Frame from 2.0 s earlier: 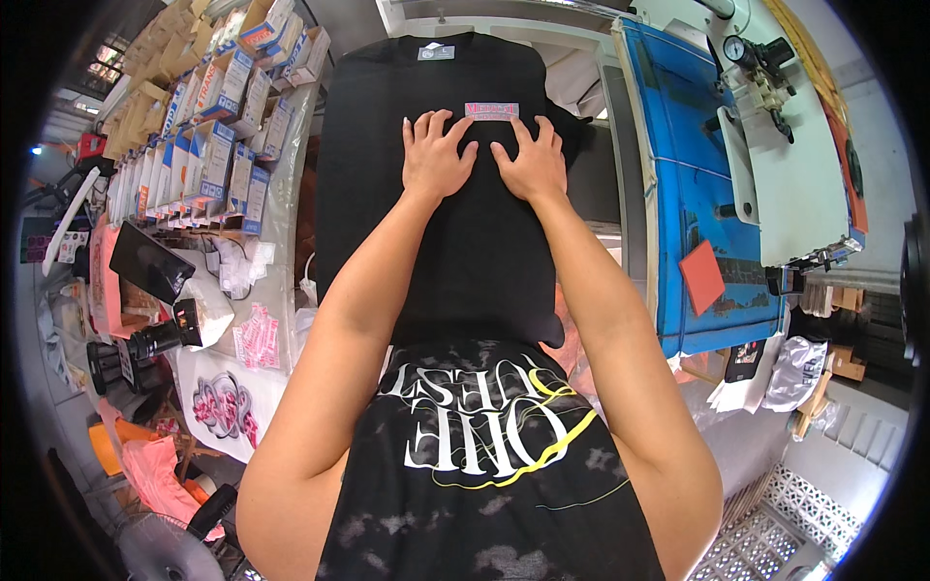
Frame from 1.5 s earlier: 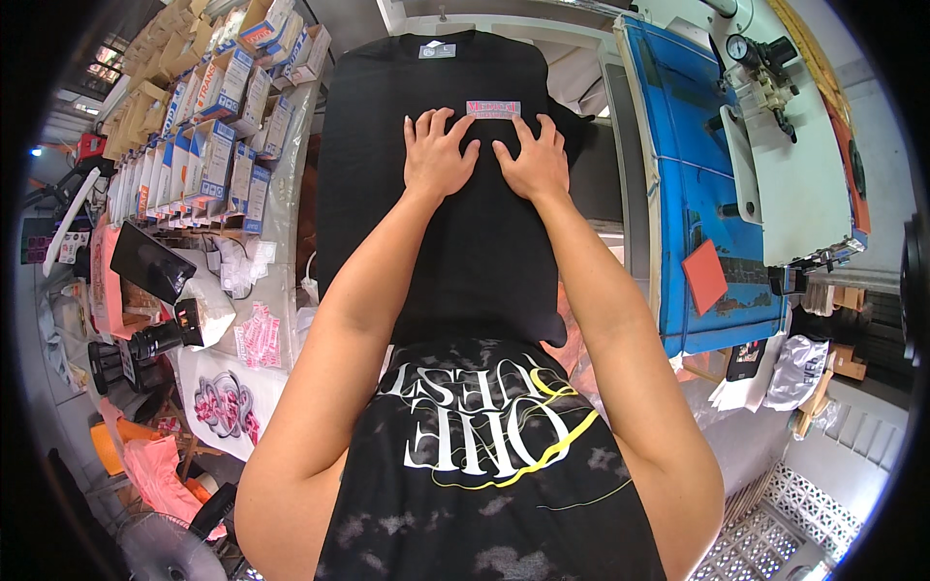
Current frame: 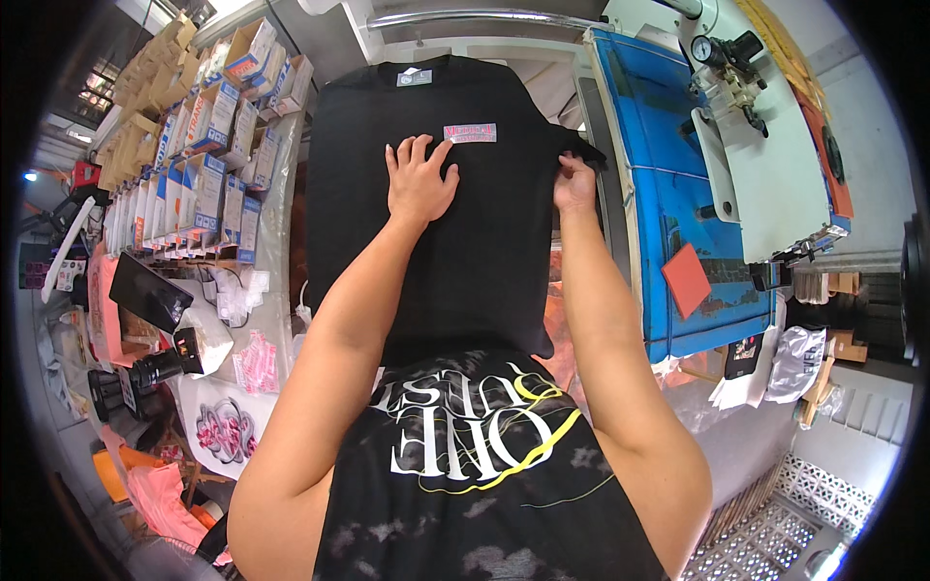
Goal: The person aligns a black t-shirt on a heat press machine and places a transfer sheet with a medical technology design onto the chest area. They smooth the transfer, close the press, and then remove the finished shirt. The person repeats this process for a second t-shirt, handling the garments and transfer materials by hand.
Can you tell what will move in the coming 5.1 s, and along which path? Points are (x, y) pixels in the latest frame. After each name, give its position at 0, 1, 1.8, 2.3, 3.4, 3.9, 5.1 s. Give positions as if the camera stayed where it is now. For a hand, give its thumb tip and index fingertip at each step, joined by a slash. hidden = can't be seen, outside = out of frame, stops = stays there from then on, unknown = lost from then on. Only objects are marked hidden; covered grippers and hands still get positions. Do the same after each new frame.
blue and white heat press head: (705, 182) (705, 182) (705, 182) (710, 198) (532, 185) (427, 207) hidden

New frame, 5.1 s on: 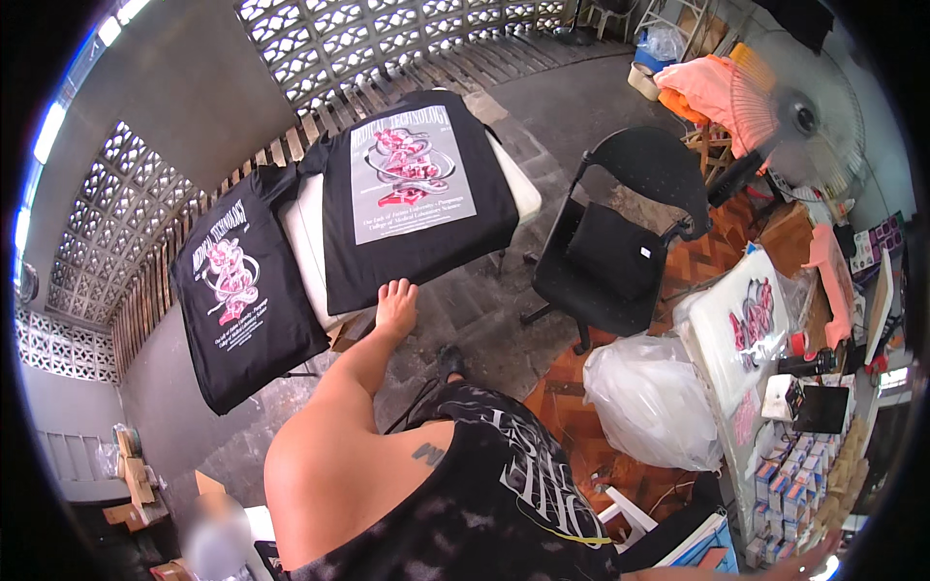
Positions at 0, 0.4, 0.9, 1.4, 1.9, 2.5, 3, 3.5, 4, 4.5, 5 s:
black t-shirt with medical technology print: (414, 196) (413, 192) (405, 182) (398, 124) (395, 123) (387, 120) (407, 169) (374, 47) (397, 148) (402, 133) (411, 181)
large translucent transfer film: (410, 174) (410, 174) (405, 170) (402, 133) (399, 93) (408, 137) (415, 171) (407, 154) (399, 137) (407, 132) (409, 157)
left hand: (415, 308)/(413, 297) (408, 285)/(407, 285) (394, 257)/(388, 249) (266, 138)/(272, 136) (278, 211)/(276, 202) (270, 175)/(272, 149) (323, 294)/(331, 298) (190, 60)/(188, 45) (311, 270)/(310, 247) (298, 208)/(301, 176) (348, 289)/(338, 269)
right hand: (818, 536)/(831, 530) (470, 261)/(472, 256) (459, 234)/(451, 227) (524, 64)/(519, 63) (553, 128)/(538, 107) (524, 82)/(510, 71) (543, 205)/(541, 210) outside (554, 196)/(547, 174) (542, 132)/(532, 127) (525, 233)/(522, 227)

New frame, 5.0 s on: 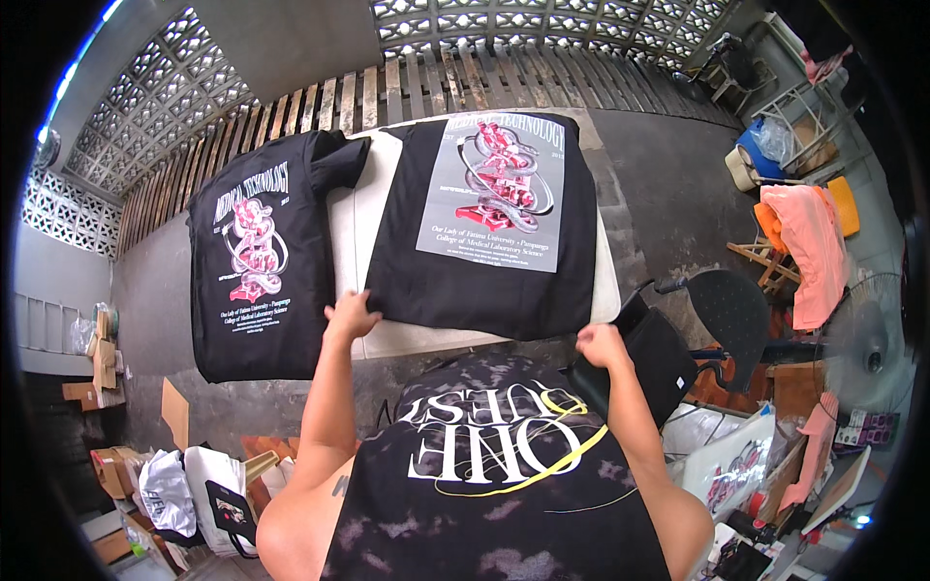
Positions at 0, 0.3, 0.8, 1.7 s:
black t-shirt with medical technology print: (487, 221) (488, 218) (475, 235) (470, 249)
large translucent transfer film: (494, 189) (495, 186) (490, 220) (487, 222)
left hand: (377, 320)/(371, 290) (478, 271)/(469, 241) (421, 273)/(410, 252) (446, 309)/(420, 280)
right hand: (584, 333)/(583, 323) (517, 258)/(527, 229) (461, 324)/(467, 293) (476, 279)/(473, 277)

